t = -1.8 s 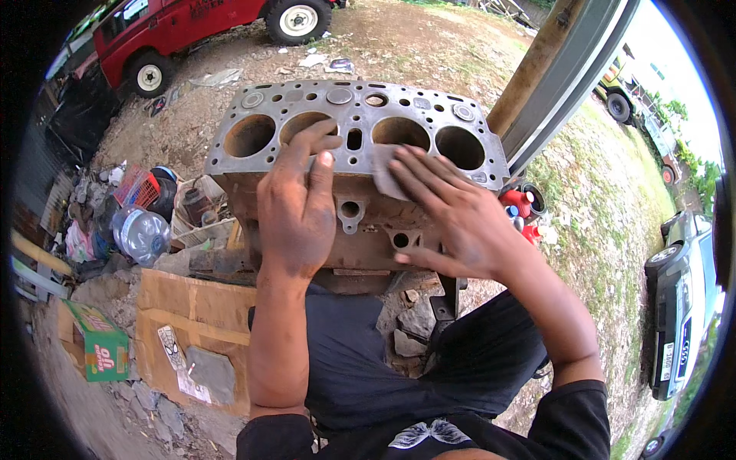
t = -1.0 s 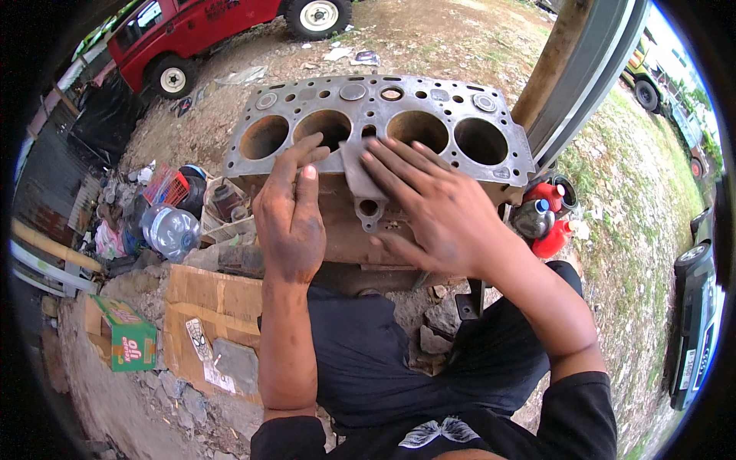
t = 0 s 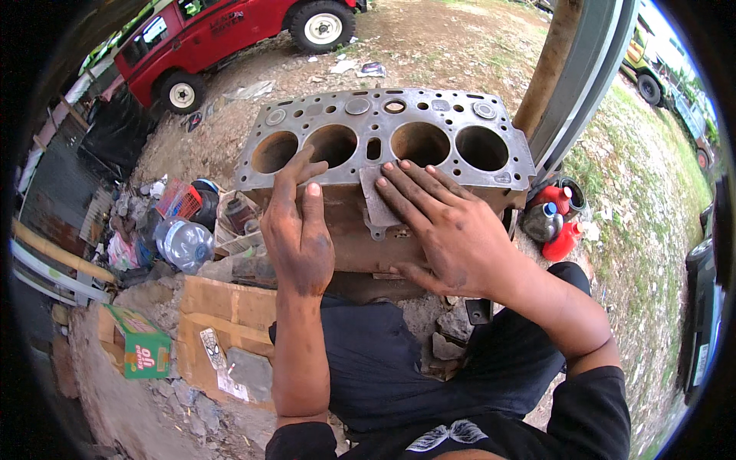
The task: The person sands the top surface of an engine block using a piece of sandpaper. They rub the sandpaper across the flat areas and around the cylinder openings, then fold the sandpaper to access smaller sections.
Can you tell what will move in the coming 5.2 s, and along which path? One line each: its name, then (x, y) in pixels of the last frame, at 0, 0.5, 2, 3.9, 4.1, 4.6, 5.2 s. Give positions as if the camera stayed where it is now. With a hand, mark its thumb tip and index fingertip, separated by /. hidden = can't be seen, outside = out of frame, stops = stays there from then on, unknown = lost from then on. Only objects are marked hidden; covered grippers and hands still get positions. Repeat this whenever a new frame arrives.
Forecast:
folded reddish-brown sandpaper: (379, 197) (404, 191) hidden hidden hidden hidden (391, 100)
left hand: (310, 180)/(308, 150) (335, 179)/(337, 150) (389, 137)/(396, 118) (415, 123)/(393, 103) (408, 128)/(392, 111) (409, 112)/(397, 93) (409, 122)/(397, 105)
right hand: (397, 253)/(385, 171) (446, 217)/(412, 175) (592, 177)/(562, 134) unknown

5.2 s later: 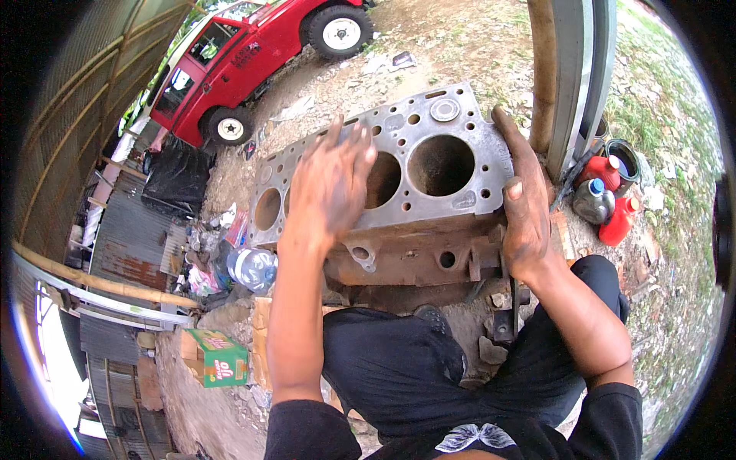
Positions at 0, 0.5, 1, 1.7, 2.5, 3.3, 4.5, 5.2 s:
folded reddish-brown sandpaper: (351, 133) (357, 140) (364, 147) (354, 157) hidden hidden hidden (369, 117)
left hand: (370, 153)/(364, 132) (363, 160)/(358, 135) (366, 163)/(364, 135) (355, 172)/(357, 145) (377, 158)/(376, 130) (412, 149)/(390, 124) (398, 148)/(383, 124) (390, 134)/(384, 113)
right hand: (518, 186)/(499, 116) (525, 185)/(503, 115) (524, 184)/(499, 115) (512, 185)/(495, 115) (486, 203)/(486, 125) (484, 204)/(489, 124) (483, 215)/(488, 129) (474, 214)/(484, 129)

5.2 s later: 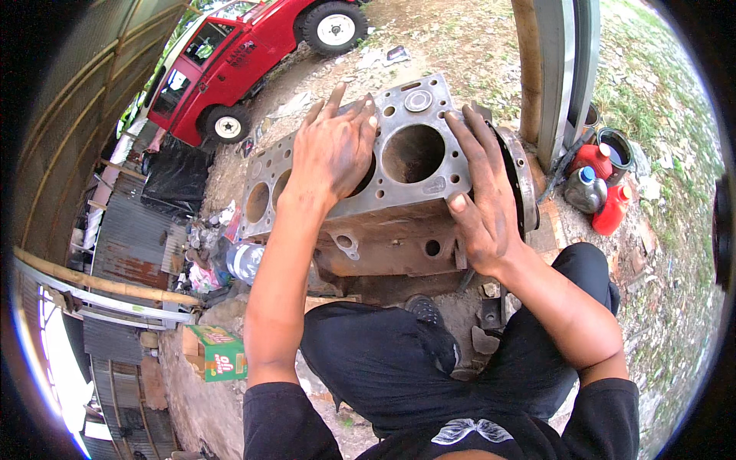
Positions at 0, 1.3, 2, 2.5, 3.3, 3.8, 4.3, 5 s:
folded reddish-brown sandpaper: (352, 110) (354, 114) (355, 114) (357, 119) (361, 127) (361, 147) (373, 133) (361, 123)
left hand: (371, 126)/(367, 105) (377, 127)/(370, 112) (372, 129)/(368, 112) (376, 171)/(365, 143) (362, 120)/(357, 118) (363, 147)/(355, 136) (384, 130)/(377, 119) (380, 128)/(373, 112)
right hand: (445, 198)/(456, 116) (434, 206)/(446, 125) (438, 215)/(448, 130) (444, 218)/(452, 129) (455, 210)/(454, 136) (449, 211)/(449, 137) (449, 207)/(450, 138) (451, 206)/(445, 135)

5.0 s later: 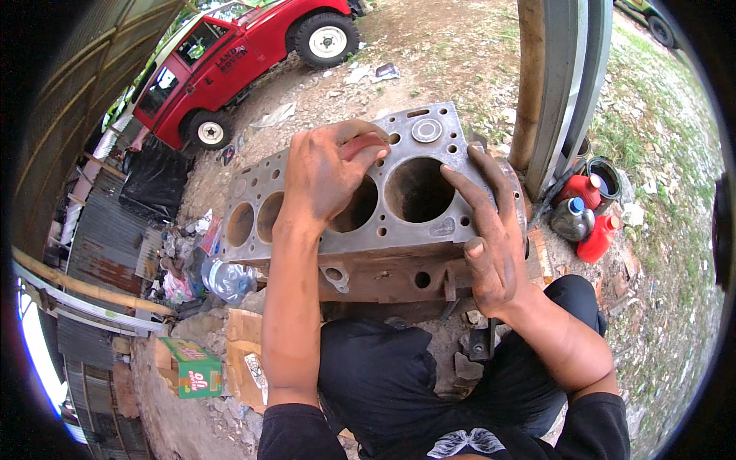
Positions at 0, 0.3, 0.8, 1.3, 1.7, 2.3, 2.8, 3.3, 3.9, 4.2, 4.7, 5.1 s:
folded reddish-brown sandpaper: (362, 146) (367, 139) (366, 148) (368, 140) (365, 137) (371, 138) (360, 122) (372, 118) (370, 106) (374, 111) (400, 101) (405, 106)
left hand: (382, 153)/(376, 135) (383, 148)/(379, 134) (378, 151)/(378, 139) (373, 146)/(380, 137) (371, 148)/(372, 135) (378, 144)/(382, 132) (382, 129)/(378, 115) (383, 132)/(379, 119) (382, 118)/(379, 106) (390, 120)/(385, 108) (407, 114)/(403, 103) (418, 114)/(409, 103)
right hand: (462, 248)/(455, 169) (461, 250)/(455, 168) (460, 247)/(458, 167) (457, 247)/(460, 164) (463, 250)/(465, 163) (469, 258)/(474, 159) (483, 276)/(468, 161) (489, 284)/(475, 159) (476, 302)/(466, 172) (473, 305)/(463, 174) (469, 295)/(460, 174) (465, 296)/(453, 178)

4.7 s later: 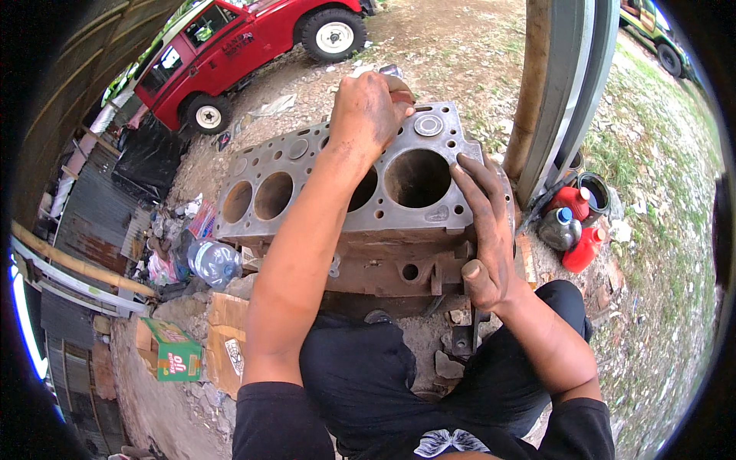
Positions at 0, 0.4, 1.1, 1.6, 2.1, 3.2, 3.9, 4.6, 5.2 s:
folded reddish-brown sandpaper: (400, 99) (405, 104) (406, 142) (412, 151) (378, 144) (497, 120) (428, 129) (420, 122) (435, 125)
left hand: (406, 112)/(403, 102) (417, 113)/(409, 102) (413, 112)/(399, 109) (412, 115)/(400, 114) (405, 110)/(388, 102) (431, 105)/(418, 102) (397, 112)/(400, 111) (375, 113)/(380, 112) (381, 125)/(383, 122)
right hand: (457, 282)/(453, 169) (452, 282)/(446, 172) (446, 273)/(445, 173) (446, 263)/(464, 165) (462, 234)/(481, 158) (485, 136)/(487, 111) (431, 133)/(415, 124) (430, 130)/(425, 117) (440, 133)/(444, 128)

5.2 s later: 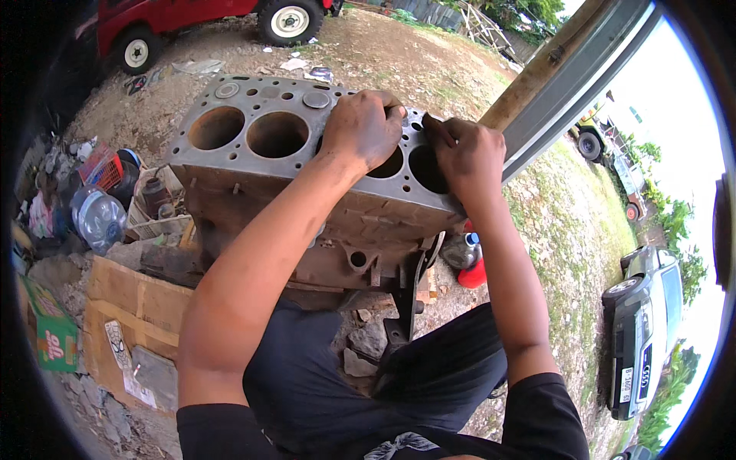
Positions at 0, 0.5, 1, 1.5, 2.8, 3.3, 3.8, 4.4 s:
folded reddish-brown sandpaper: (436, 129) (427, 115) (470, 121) (439, 127) (453, 126) (471, 139) (467, 148) (433, 92)
left hand: (400, 110)/(392, 108) (397, 103)/(390, 103) (396, 104)/(387, 103) (402, 107)/(392, 107) (397, 126)/(392, 121) (389, 126)/(388, 120) (449, 142)/(443, 149) (431, 112)/(421, 95)
right hand: (439, 136)/(442, 134) (436, 128)/(438, 124) (469, 129)/(476, 122) (448, 137)/(439, 122) (447, 127)/(448, 132) (474, 129)/(468, 132) (476, 148)/(472, 137) (523, 138)/(505, 118)

